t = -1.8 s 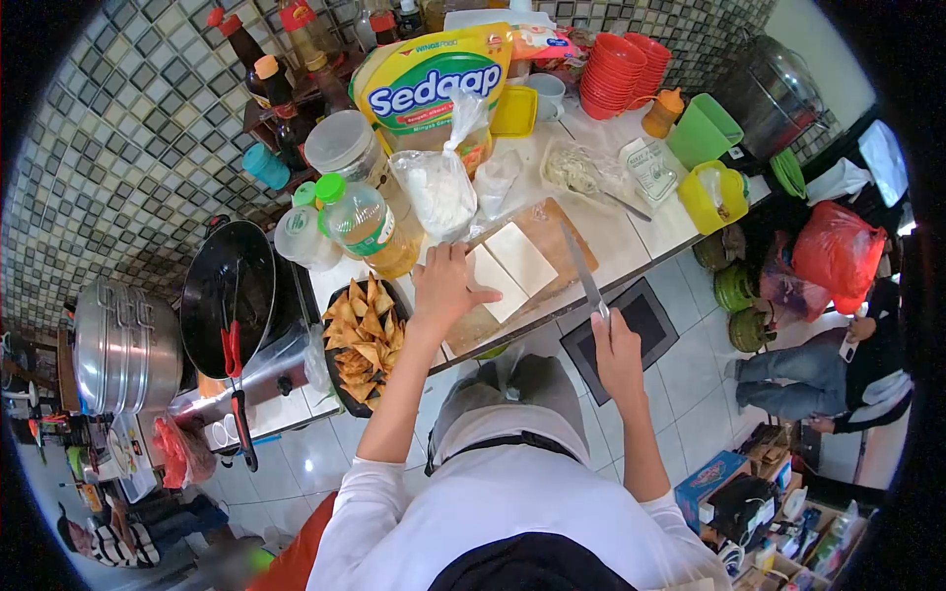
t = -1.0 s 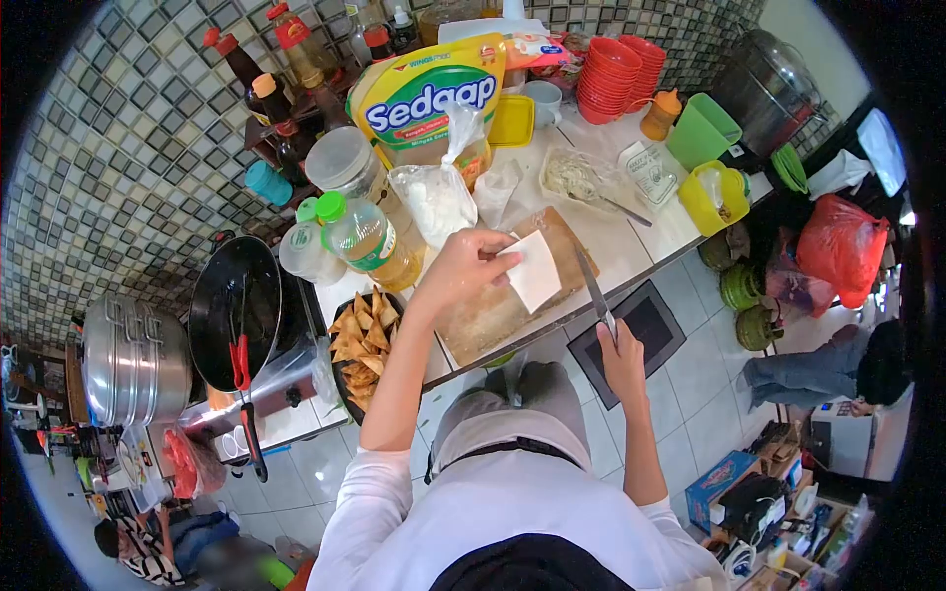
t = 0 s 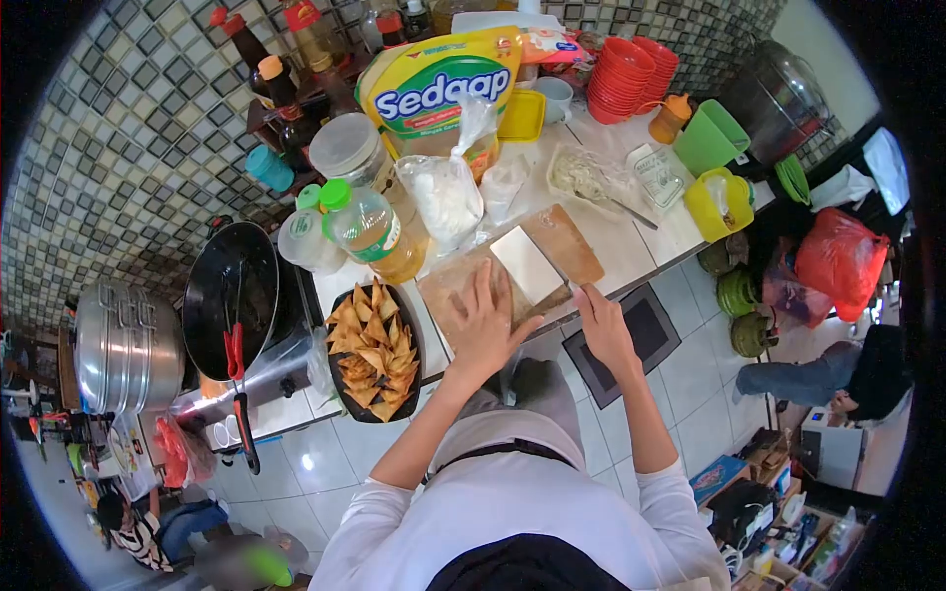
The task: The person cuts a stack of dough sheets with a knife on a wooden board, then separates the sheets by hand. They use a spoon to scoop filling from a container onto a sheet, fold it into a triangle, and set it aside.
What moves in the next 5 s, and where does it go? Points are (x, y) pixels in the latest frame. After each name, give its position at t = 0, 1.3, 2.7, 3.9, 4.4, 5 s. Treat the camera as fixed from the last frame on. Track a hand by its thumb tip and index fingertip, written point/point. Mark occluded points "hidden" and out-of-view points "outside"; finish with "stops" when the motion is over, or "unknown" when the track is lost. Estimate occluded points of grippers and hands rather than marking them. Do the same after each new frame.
kitchen knife: (571, 285) (595, 289) (554, 291) (531, 301) stops
stack of white dough sheets: (526, 266) (535, 280) (504, 275) stops
left hand: (538, 318)/(498, 274) (511, 297)/(550, 265) (501, 315)/(466, 259) (494, 312)/(472, 274) (491, 320)/(486, 287) (491, 333)/(492, 303)
right hand: (580, 291)/(583, 298) (613, 323)/(603, 337) (577, 319)/(573, 325) (551, 331)/(555, 335) stops

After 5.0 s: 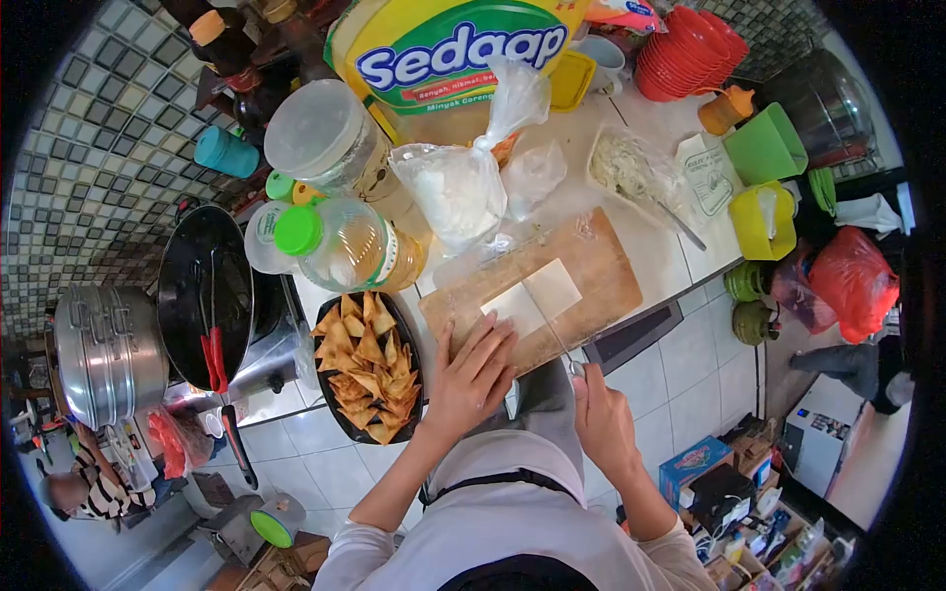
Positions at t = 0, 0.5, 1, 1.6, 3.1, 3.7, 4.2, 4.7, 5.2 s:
kitchen knife: (556, 334) (558, 337) (566, 354) (565, 349) (561, 352) (554, 338) (560, 350) (571, 357) (597, 325)
stack of white dough sheets: (531, 298) (531, 298) (531, 298) (531, 298) hidden (529, 306) (521, 311) (502, 329) (505, 342)
left hand: (508, 369)/(512, 337) (511, 362)/(516, 336) (595, 295)/(608, 248) (592, 290)/(604, 234) (589, 288)/(608, 242) (532, 335)/(505, 283) (526, 335)/(501, 291) (518, 351)/(491, 305) (515, 362)/(503, 314)
right hand: (576, 381)/(583, 372) (577, 381)/(587, 379) (573, 381)/(584, 381) (569, 380)/(581, 380) (565, 378)/(581, 376) (567, 376)/(581, 375) (581, 393)/(591, 393) (600, 389)/(599, 401) (618, 353)/(607, 376)

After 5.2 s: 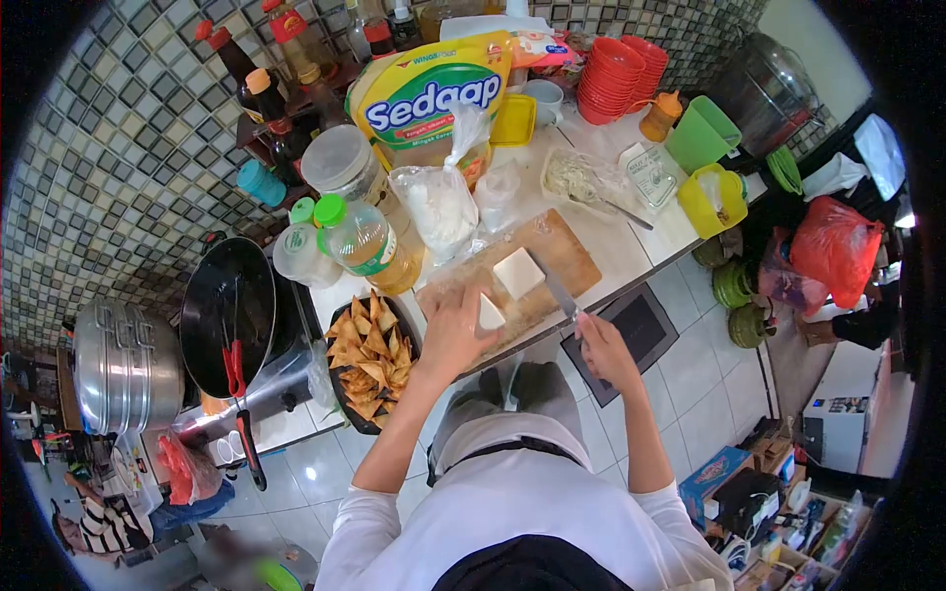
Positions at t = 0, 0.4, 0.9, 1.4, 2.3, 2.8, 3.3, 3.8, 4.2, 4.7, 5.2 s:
kitchen knife: (559, 291) (542, 301) (634, 215) (614, 150) (585, 144) stops
stack of white dough sheets: (485, 313) (497, 295) (500, 283) (497, 285) (466, 301) (467, 300) (455, 308) stops
single square dough sheet: hidden hidden hidden hidden hidden hidden hidden hidden (493, 308) (527, 309) (624, 290)
metal spoon: (622, 211) (622, 211) (622, 211) (622, 211) (622, 211) (622, 211) (622, 211) (622, 211) (608, 180) (620, 188) (619, 203)
left hand: (497, 333)/(481, 292) (511, 322)/(498, 270) (509, 306)/(492, 255) (515, 307)/(481, 267) (424, 361)/(416, 356) (376, 419)/(370, 410) (456, 349)/(423, 316) (466, 309)/(446, 292) (482, 307)/(476, 295) (517, 302)/(524, 297) (616, 288)/(618, 277)
right hand: (583, 315)/(581, 342) (569, 320)/(574, 343) (650, 250)/(654, 258) (631, 164)/(633, 152) (604, 246)/(604, 229) (485, 299)/(503, 271) (476, 298)/(489, 292) (640, 231)/(658, 210) (631, 175)/(625, 174) (642, 194)/(634, 189) (641, 214)/(634, 205)

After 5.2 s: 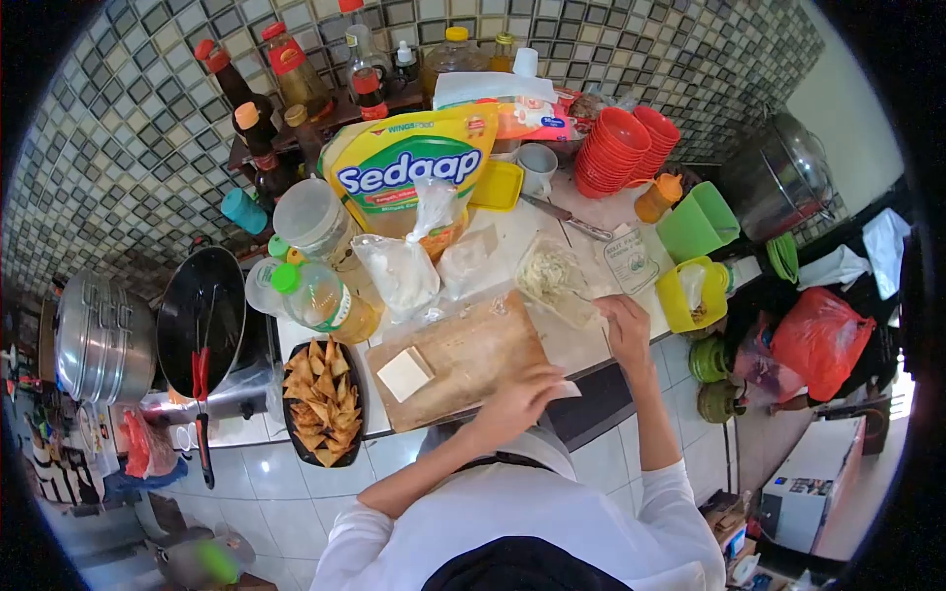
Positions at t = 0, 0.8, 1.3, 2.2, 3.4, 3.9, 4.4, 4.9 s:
kitchen knife: (569, 219) (569, 219) (569, 219) (569, 219) (635, 248) (632, 299) (616, 297) (612, 299)
single square dough sheet: (563, 390) (590, 360) (490, 366) hidden (491, 362) stops
metal spoon: (582, 298) (608, 293) (600, 295) (592, 299) hidden (568, 274) stops
left hand: (553, 388)/(560, 377) (579, 368)/(581, 363) (483, 363)/(478, 362) (510, 344)/(506, 311) (569, 268)/(559, 266) (583, 259)/(567, 259) (588, 261)/(575, 258) (580, 259)/(569, 256)
right hand: (603, 313)/(597, 303) (634, 306)/(627, 298) (620, 319)/(615, 309) (603, 301)/(604, 295) (642, 254)/(640, 246) (657, 310)/(664, 301) (639, 309)/(646, 300) (634, 316)/(643, 309)

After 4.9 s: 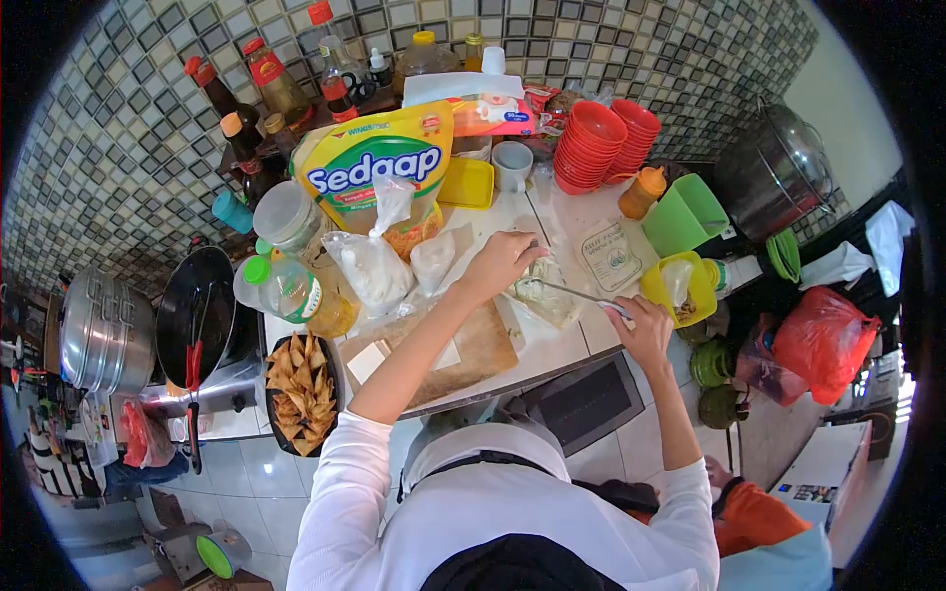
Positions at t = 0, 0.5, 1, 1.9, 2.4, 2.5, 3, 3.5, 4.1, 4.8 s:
kitchen knife: (582, 294) (588, 296) (589, 293) (589, 293) (590, 304) (590, 305) (590, 306) (618, 308) (581, 318) (581, 312)
metal spoon: (529, 263) (527, 249) (528, 254) (532, 269) (537, 262) (537, 262) (534, 265) (533, 287) (531, 312) (532, 314)
left hand: (545, 252)/(536, 249) (541, 248)/(532, 246) (538, 243)/(535, 241) (539, 256)/(535, 251) (534, 251)/(532, 249) (535, 250)/(534, 248) (535, 259)/(534, 254) (526, 322)/(534, 314) (522, 350)/(534, 341) (521, 354)/(529, 346)
right hand: (608, 312)/(617, 304) (613, 314)/(621, 307) (614, 311)/(622, 301) (614, 314)/(623, 307) (614, 327)/(621, 322) (613, 327)/(620, 322) (609, 327)/(617, 322) (637, 328)/(644, 323) (609, 336)/(616, 329) (606, 327)/(614, 317)

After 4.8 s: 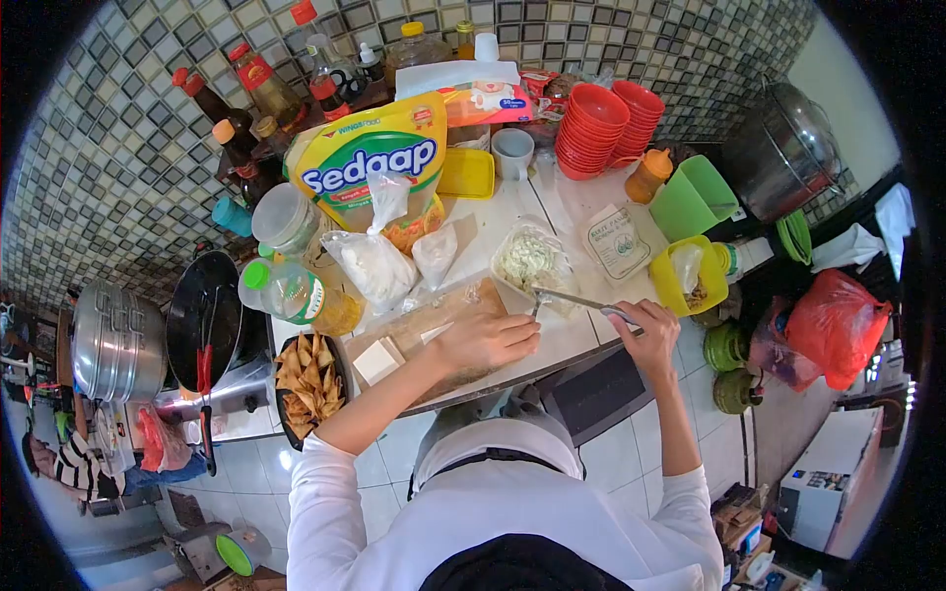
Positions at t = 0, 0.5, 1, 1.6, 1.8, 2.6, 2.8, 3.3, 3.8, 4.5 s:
metal spoon: (537, 306) (529, 292) (530, 291) (525, 294) (526, 294) (529, 300) (527, 293) (531, 296) (520, 263) (546, 279)
left hand: (526, 348)/(534, 340) (519, 336)/(529, 328) (523, 333)/(527, 322) (516, 339)/(519, 328) (517, 339)/(520, 329) (518, 343)/(519, 338) (516, 335)/(518, 327) (517, 339)/(524, 328) (508, 272)/(510, 262) (531, 276)/(540, 271)

